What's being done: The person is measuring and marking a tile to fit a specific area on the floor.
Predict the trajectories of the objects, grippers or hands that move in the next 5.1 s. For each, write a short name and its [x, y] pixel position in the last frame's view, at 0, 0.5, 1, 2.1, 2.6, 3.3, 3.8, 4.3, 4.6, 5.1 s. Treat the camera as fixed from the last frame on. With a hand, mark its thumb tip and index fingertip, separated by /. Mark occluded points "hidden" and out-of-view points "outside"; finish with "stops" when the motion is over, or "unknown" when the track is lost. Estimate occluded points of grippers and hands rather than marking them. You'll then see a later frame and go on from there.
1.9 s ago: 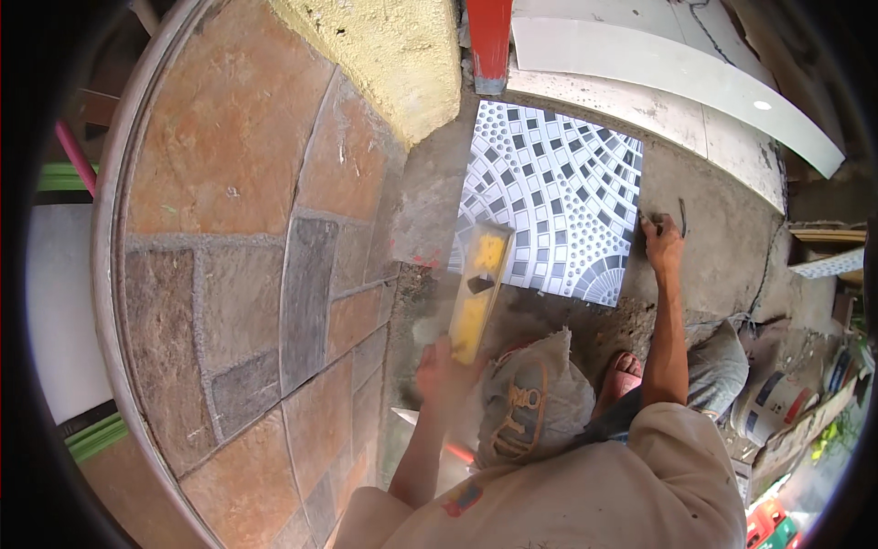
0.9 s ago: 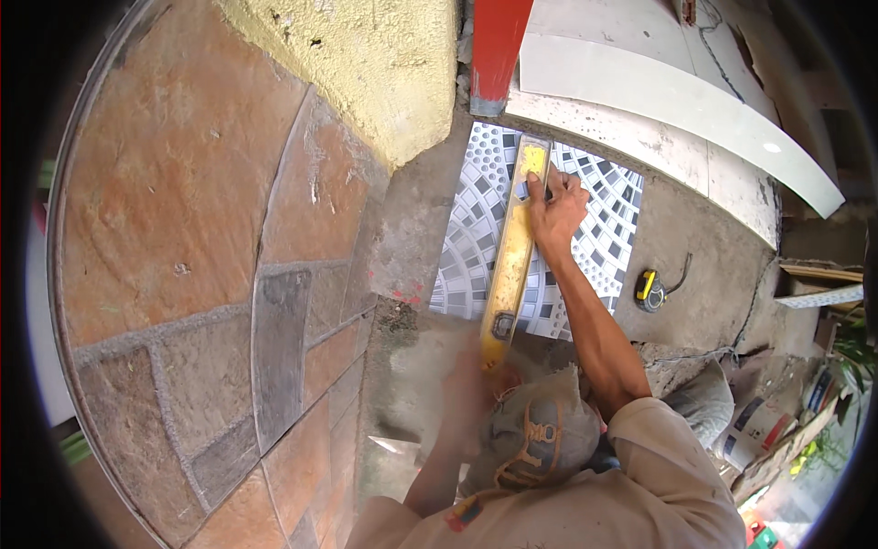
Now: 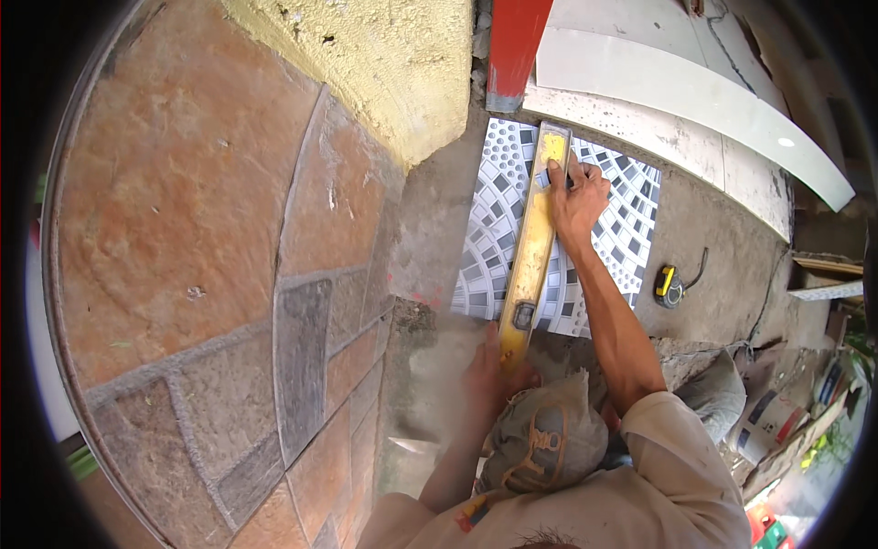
yellow spirit level: [528, 270] [530, 267] [530, 274] [526, 268] [528, 271] [531, 269] [523, 269] [526, 270] [524, 269] [456, 408]
orange pencil: hidden hidden hidden [541, 104] [522, 204] [546, 135] [533, 149] hidden hidden hidden
left hand: [534, 370]/[491, 320] [539, 353]/[502, 309] [473, 300]/[470, 292] [550, 106]/[538, 110] [529, 197]/[527, 198] [557, 131]/[550, 133] [547, 146]/[543, 146] [522, 320]/[512, 305] [540, 389]/[505, 374] [478, 491]/[458, 484]
right hand: [551, 159]/[566, 146] [556, 150]/[569, 137] [550, 159]/[566, 148] [562, 146]/[575, 132] [561, 151]/[575, 139] [572, 150]/[584, 141] [564, 151]/[577, 140] [576, 163]/[588, 152] [582, 194]/[594, 179] [660, 312]/[688, 278]

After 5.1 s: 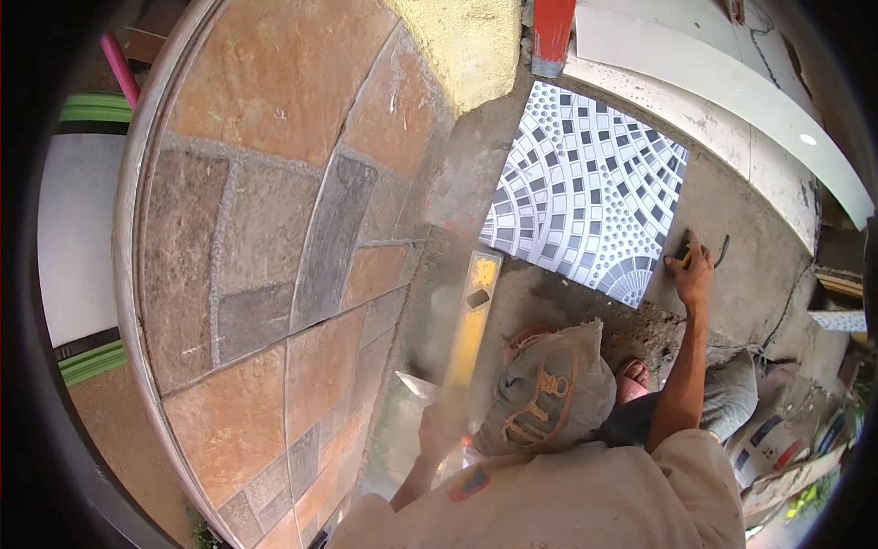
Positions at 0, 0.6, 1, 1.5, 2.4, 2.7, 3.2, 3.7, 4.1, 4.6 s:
yellow and black tape measure: [685, 258] [505, 315] [483, 323] [460, 321] [482, 219] [476, 203] [482, 201] stops
left hand: [466, 417]/[448, 404] [462, 366]/[462, 356] [475, 344]/[461, 319] [453, 324]/[449, 297] [426, 299]/[429, 296] [420, 280]/[424, 279] [423, 270]/[426, 270] [423, 265]/[426, 261] stops
right hand: [666, 256]/[694, 230] [505, 320]/[506, 309] [484, 314]/[478, 313] [455, 297]/[460, 296] [483, 119]/[490, 119] [471, 113]/[480, 125] [485, 107]/[490, 115] [483, 106]/[486, 118] [486, 106]/[487, 116] [491, 103]/[493, 112]

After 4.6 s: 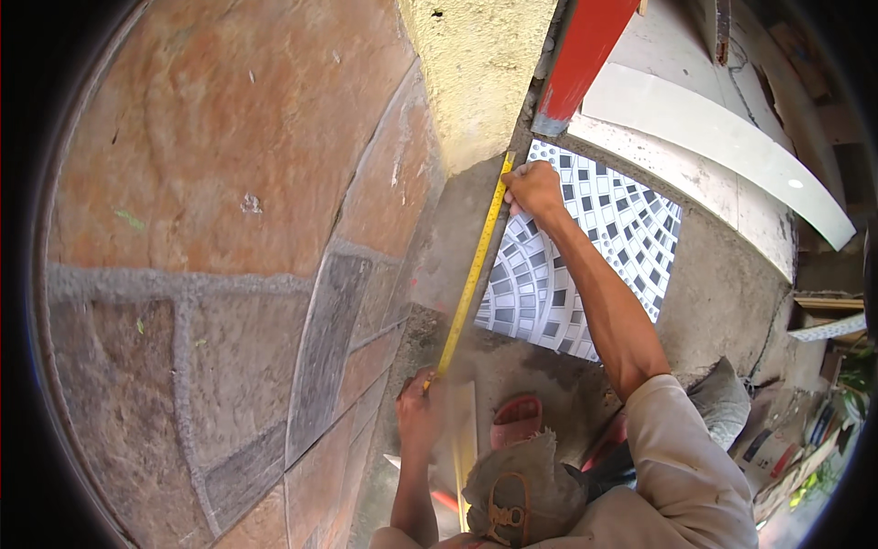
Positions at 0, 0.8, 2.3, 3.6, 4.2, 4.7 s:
yellow and black tape measure: [476, 272] [465, 288] [477, 285] [484, 276] [558, 309] [559, 306]
left hand: [438, 376]/[437, 368] [436, 375]/[436, 370] [443, 377]/[445, 372] [449, 372]/[453, 367] [517, 412]/[515, 401] [524, 408]/[524, 400]
right hand: [506, 172]/[507, 183] [494, 188]/[495, 203] [505, 188]/[503, 201] [508, 183]/[509, 196] [583, 231]/[581, 236] [582, 243]/[587, 234]

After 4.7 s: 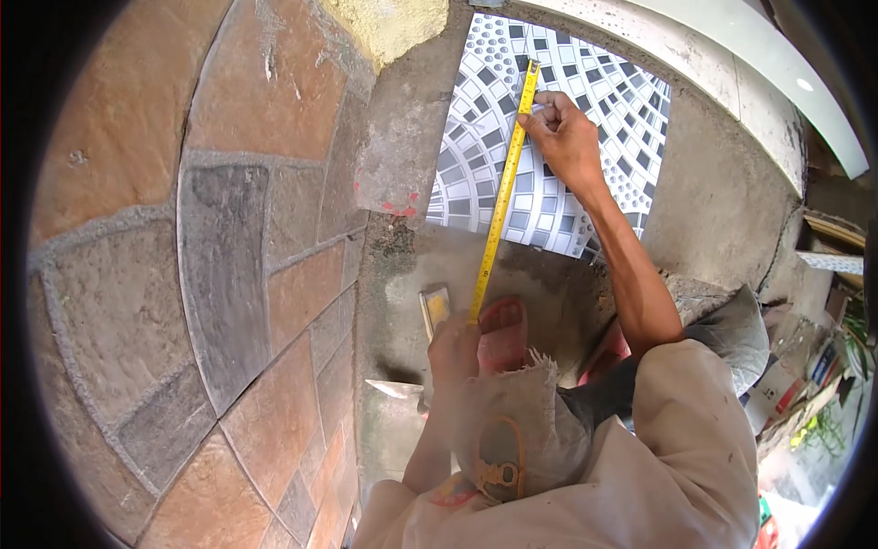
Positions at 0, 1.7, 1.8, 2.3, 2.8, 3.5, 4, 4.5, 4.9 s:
yellow and black tape measure: [503, 195] [499, 195] [497, 196] [494, 196] [498, 184] [496, 190] [494, 199] [501, 175] [501, 184]
left hand: [477, 328]/[477, 319] [463, 313]/[462, 303] [464, 315]/[462, 304] [462, 311]/[460, 300] [466, 307]/[463, 296] [464, 313]/[462, 303] [465, 303]/[464, 295] stops
right hand: [525, 112]/[534, 102] [496, 221]/[501, 174] [496, 222]/[500, 176] [492, 220]/[498, 176] [497, 219]/[502, 172] [493, 224]/[499, 179] [492, 222]/[495, 188] [495, 213]/[501, 168] [496, 217]/[501, 173]

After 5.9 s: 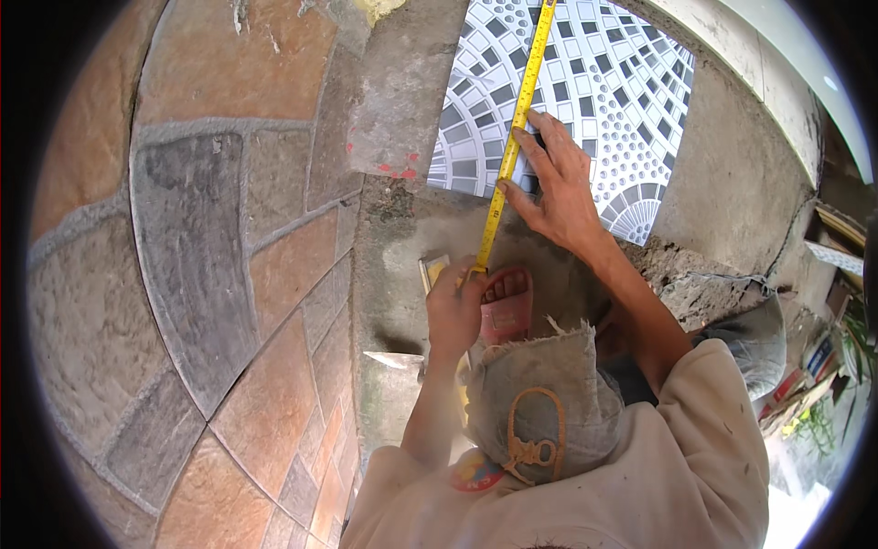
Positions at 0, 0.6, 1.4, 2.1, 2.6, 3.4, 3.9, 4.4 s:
yellow and black tape measure: [514, 140] [522, 111] [547, 59] [545, 47] [546, 45] [532, 58] [491, 111] [325, 196]
orange pencil: hidden hidden [483, 61] outside outside [406, 100] hidden hidden
left hand: [474, 270]/[474, 259] [486, 233]/[481, 218] [508, 37]/[497, 51] outside outside [441, 91]/[430, 81] [479, 236]/[438, 217] [338, 312]/[314, 301]
right hand: [508, 180]/[520, 129] [513, 166]/[524, 115] [538, 135]/[551, 75] [537, 128]/[545, 70] [537, 116]/[545, 67] [522, 129]/[529, 72] [480, 146]/[488, 90] [332, 68]/[356, 54]

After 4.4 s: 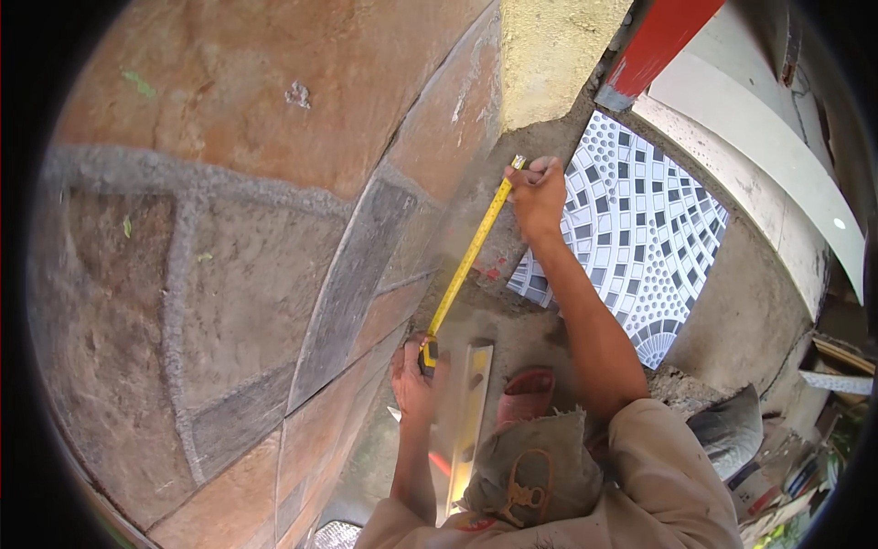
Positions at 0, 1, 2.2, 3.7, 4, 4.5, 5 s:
yellow and black tape measure: [468, 261] [445, 247] [441, 245] [548, 289] [577, 276] [549, 276] [540, 259]
orange pencil: hidden [400, 365] [404, 358] [472, 406] [477, 400] [485, 388] [479, 363]
left hand: [436, 352]/[419, 336] [414, 353]/[403, 337] [411, 347]/[403, 339] [479, 402]/[477, 389] [510, 390]/[507, 374] [502, 376]/[495, 365] [498, 360]/[487, 345]
right hand: [502, 166]/[522, 165] [489, 148]/[492, 143] [487, 151]/[489, 147] [598, 183]/[603, 173] [616, 202]/[624, 193] [584, 205]/[596, 184] [552, 243]/[567, 211]

